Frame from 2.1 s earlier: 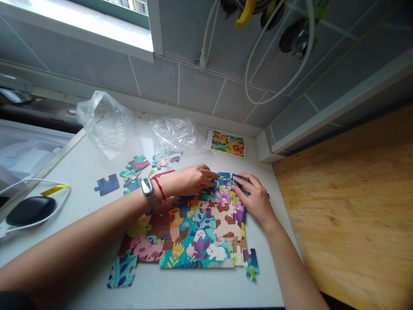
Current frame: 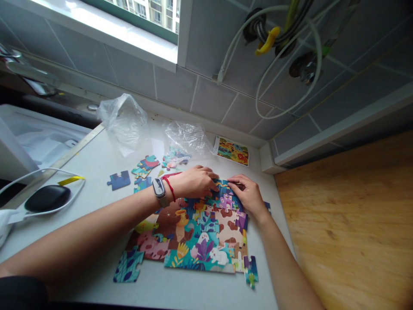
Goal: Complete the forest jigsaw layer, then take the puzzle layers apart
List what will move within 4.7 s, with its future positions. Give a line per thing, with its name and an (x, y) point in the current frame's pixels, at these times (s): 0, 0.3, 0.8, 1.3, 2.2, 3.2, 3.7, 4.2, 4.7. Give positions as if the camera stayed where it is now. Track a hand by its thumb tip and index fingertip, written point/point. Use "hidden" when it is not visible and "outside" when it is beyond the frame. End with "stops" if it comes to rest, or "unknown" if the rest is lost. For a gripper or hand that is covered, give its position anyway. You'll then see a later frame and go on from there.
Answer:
dark blue corner puzzle piece: (235, 186) (238, 193) (242, 199) (239, 189) (233, 188) (237, 189) stops
left hand: (210, 194)/(218, 191) (211, 195)/(220, 189) (211, 196)/(220, 189) (211, 196)/(220, 189) (131, 276)/(144, 228) (136, 266)/(145, 241) (178, 264)/(190, 254) (175, 258)/(190, 249) (183, 259)/(197, 247)
right hand: (227, 182)/(226, 182) (235, 190)/(233, 185) (242, 204)/(242, 196) (236, 193)/(234, 187) (237, 194)/(234, 188) (236, 198)/(233, 188) (236, 195)/(230, 187) (237, 194)/(232, 186) (238, 196)/(233, 186)

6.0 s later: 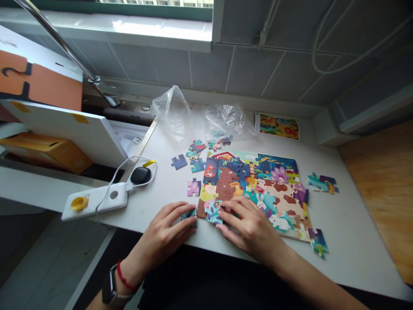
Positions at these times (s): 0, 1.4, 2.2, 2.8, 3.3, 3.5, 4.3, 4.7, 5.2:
teal leaf corner puzzle piece: (190, 214) (185, 209) (196, 213) (204, 209) stops
teal leaf edge puzzle piece: (214, 212) (220, 211) (219, 213) (221, 212) (222, 212) (222, 212) (222, 212) (220, 211) (217, 211)
left hand: (190, 226)/(196, 220) (184, 220)/(186, 199) (192, 221)/(197, 212) (200, 217)/(208, 209) (198, 215)/(213, 211) (197, 215)/(213, 211) (199, 215)/(213, 210) (202, 216)/(209, 207) (202, 215)/(212, 211)
right hand: (220, 222)/(217, 216) (227, 218)/(221, 207) (228, 224)/(222, 218) (235, 222)/(233, 203) (236, 224)/(229, 215) (235, 223)/(229, 215) (235, 224)/(226, 213) (232, 224)/(224, 213) (220, 230)/(217, 212)

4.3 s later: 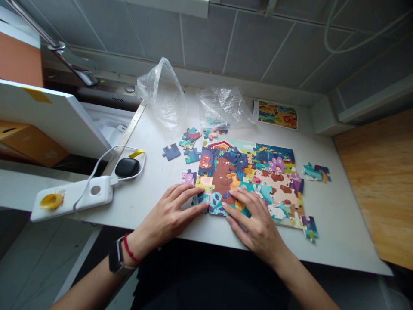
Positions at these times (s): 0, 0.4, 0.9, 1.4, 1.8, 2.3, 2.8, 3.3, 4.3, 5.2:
purple and green puzzle piece: (310, 228) (310, 228) (310, 228) (310, 228) (310, 228) (310, 228) (310, 228) (310, 228) (312, 214) (300, 202)
left hand: (194, 209)/(209, 203) (198, 209)/(205, 200) (198, 209)/(208, 204) (201, 210)/(204, 191) (183, 190)/(186, 177) (185, 188)/(188, 174) (187, 190)/(191, 180) (190, 191)/(192, 181) (275, 255)/(271, 251) (287, 258)/(282, 247)
right hand: (232, 216)/(223, 205) (229, 217)/(221, 206) (217, 222)/(213, 205) (218, 212)/(214, 206) (227, 226)/(213, 216) (224, 224)/(213, 215) (226, 222)/(213, 215) (263, 263)/(249, 256) (311, 223)/(309, 207) (306, 191)/(299, 181)

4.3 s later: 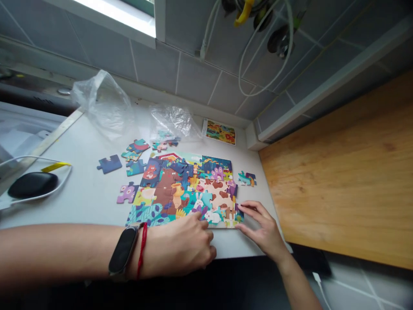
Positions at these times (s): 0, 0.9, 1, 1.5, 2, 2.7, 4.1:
purple and green puzzle piece: (239, 214) (229, 204) stops
purple edge puzzle piece: (232, 187) (232, 187) (230, 185) (231, 183) (228, 178) stops
left hand: (206, 258)/(202, 255) (213, 258)/(211, 248) (216, 249)/(217, 236) (222, 222)/(222, 205) (220, 209)/(218, 191) stops
right hand: (239, 222)/(238, 208) (236, 195)/(232, 187) (233, 190)/(230, 180) (236, 188)/(229, 180) (232, 180)/(225, 175) (227, 180)/(221, 174) (229, 182)/(227, 171)

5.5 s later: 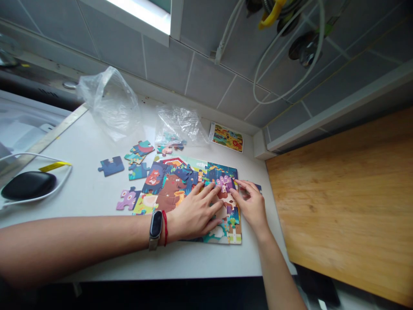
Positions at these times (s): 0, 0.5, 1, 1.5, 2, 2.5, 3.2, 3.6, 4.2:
purple edge puzzle piece: (233, 189) (233, 190) (232, 198) (233, 201) stops
left hand: (223, 221)/(222, 203) (223, 221)/(222, 203) (222, 257)/(224, 240) (221, 260)/(229, 237) (221, 260)/(227, 236) (221, 261)/(227, 236) (221, 230)/(221, 226) (221, 228)/(226, 224) (219, 257)/(217, 251)
right hand: (231, 188)/(233, 181) (232, 186)/(237, 185) (236, 194)/(237, 194) (235, 194)/(236, 194) (235, 198)/(233, 193) (233, 205)/(231, 194) (242, 218)/(236, 209) (237, 224)/(232, 212) (248, 219)/(241, 211)

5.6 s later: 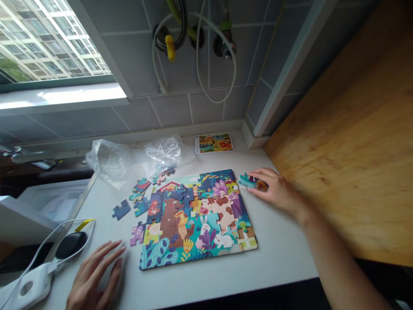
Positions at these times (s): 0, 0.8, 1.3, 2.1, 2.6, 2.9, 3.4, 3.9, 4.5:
turquoise puzzle piece: (248, 182) (222, 196) (221, 195) (224, 200) (225, 203) (225, 207) (221, 217) (220, 222) (226, 225)
left hand: (118, 265)/(126, 249) (122, 268)/(127, 244) (118, 271)/(125, 250) (210, 206)/(226, 193) (223, 207)/(234, 194) (227, 215)/(233, 197) (223, 229)/(229, 215) (221, 229)/(223, 212) (227, 240)/(233, 228)
right hand: (248, 187)/(243, 175) (230, 191)/(223, 179) (224, 198)/(215, 185) (238, 211)/(241, 206) stops

